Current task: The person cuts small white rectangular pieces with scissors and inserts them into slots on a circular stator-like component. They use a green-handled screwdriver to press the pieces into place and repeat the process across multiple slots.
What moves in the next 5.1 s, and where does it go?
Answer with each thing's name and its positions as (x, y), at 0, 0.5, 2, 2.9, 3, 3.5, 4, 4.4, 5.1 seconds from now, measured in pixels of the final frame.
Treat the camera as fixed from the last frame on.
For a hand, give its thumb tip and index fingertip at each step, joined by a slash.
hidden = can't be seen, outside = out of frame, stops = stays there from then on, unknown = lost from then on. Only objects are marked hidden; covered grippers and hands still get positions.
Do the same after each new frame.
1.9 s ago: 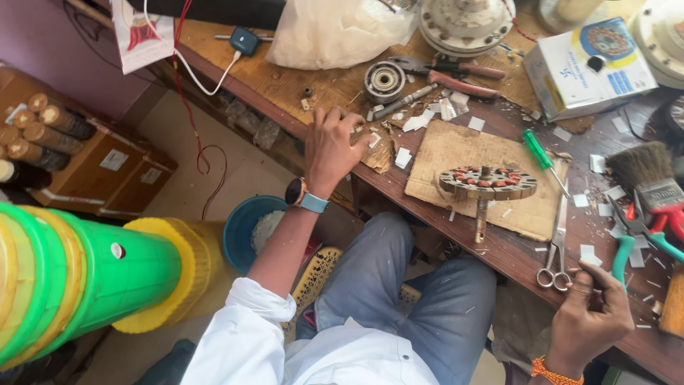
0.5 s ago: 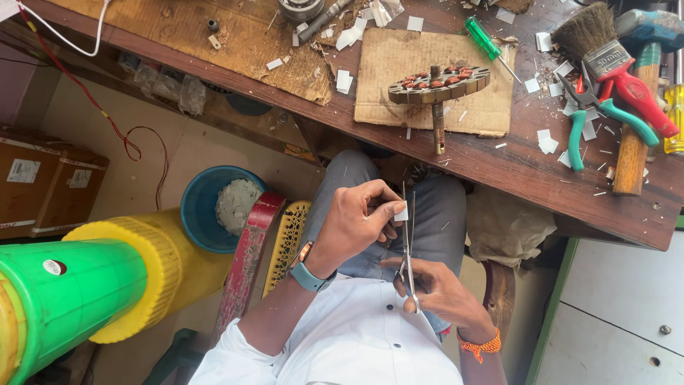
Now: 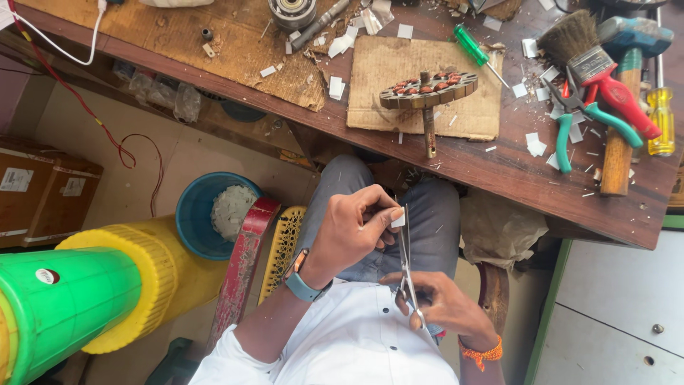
steel scissors: (406, 269) (411, 267) (450, 236) (465, 234) (468, 240) (484, 224) (436, 236) (410, 256) (415, 251)
small white rectangular piece: (398, 218) (396, 222) hidden hidden hidden (408, 216) (404, 209) stops
left hand: (397, 209)/(396, 215) (396, 212)/(395, 218) (397, 265)/(436, 233) (407, 252)/(410, 249) (406, 251)/(412, 251) (403, 214)/(407, 192) (398, 201)/(402, 197) (400, 194)/(403, 193) (401, 195)/(403, 194)
right hand: (405, 329)/(385, 285) (410, 327)/(392, 290) (405, 266)/(406, 248) (408, 252)/(416, 239) (407, 249)/(416, 238) (418, 229)/(426, 221) (413, 270)/(401, 255) (408, 313)/(386, 280) (409, 306)/(398, 278)

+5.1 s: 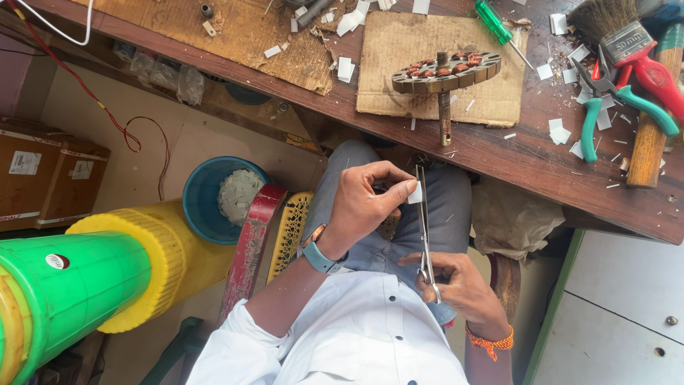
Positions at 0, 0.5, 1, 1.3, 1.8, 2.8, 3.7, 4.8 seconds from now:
steel scissors: (424, 241) (431, 244) (460, 221) (430, 230) (423, 237) (546, 191) (505, 107) (505, 107)
small white rectangular piece: (415, 194) (421, 197) (421, 180) (420, 187) (418, 196) (409, 181) (409, 194) (421, 195)
left hand: (412, 184)/(414, 182) (419, 187)/(420, 189) (414, 173)/(416, 166) (410, 183)/(418, 178) (414, 190)/(418, 191) (404, 182)/(404, 179) (408, 189)/(407, 188) (418, 199)/(415, 191)
right hand: (417, 295)/(406, 266) (423, 299)/(420, 286) (433, 275)/(423, 242) (411, 285)/(401, 251) (408, 292)/(402, 262) (501, 230)/(500, 199) (416, 194)/(417, 182) (425, 194)/(428, 182)

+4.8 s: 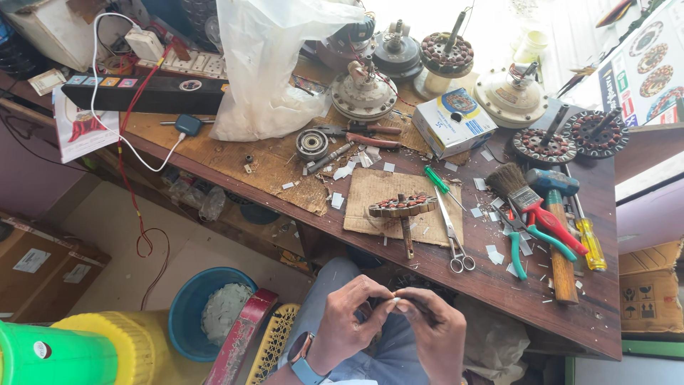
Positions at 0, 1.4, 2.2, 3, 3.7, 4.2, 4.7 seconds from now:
small white rectangular piece: (394, 303) (384, 313) hidden (392, 336) (430, 324) (472, 302) (429, 216)
brown cardboard sheet: (403, 206) (403, 206) (403, 206) (403, 206) (403, 206) (403, 211) (397, 224)
left hand: (391, 303)/(388, 295) (382, 307)/(384, 307) (385, 310)/(377, 305) (386, 345)/(385, 327) (396, 285)/(400, 240) (418, 216)/(430, 192) (419, 220)/(427, 196)
right hand: (399, 305)/(402, 295) (387, 317)/(389, 310) (391, 310)/(390, 307) (397, 335)/(397, 332) (435, 326)/(436, 323) (472, 304)/(479, 297) (436, 216)/(439, 209)

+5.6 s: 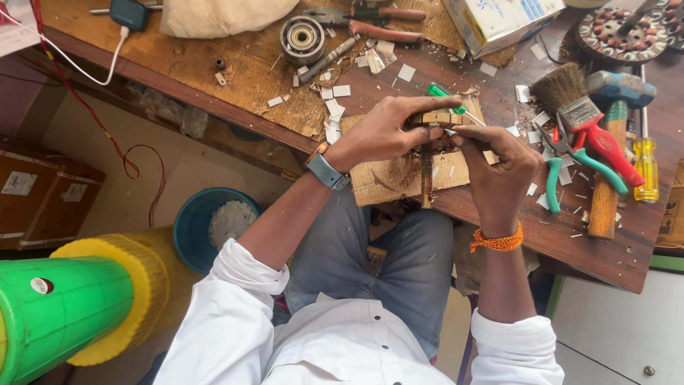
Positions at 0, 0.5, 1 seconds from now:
small white rectangular piece: (450, 133) (453, 147) (461, 146)
circular stator with shaft: (431, 119) (440, 136) (455, 135)
left hand: (458, 133)/(476, 89) (445, 153)/(454, 128) (451, 151)/(446, 134)
right hand: (457, 135)/(462, 126) (463, 151)/(466, 142) (480, 162)/(468, 147)

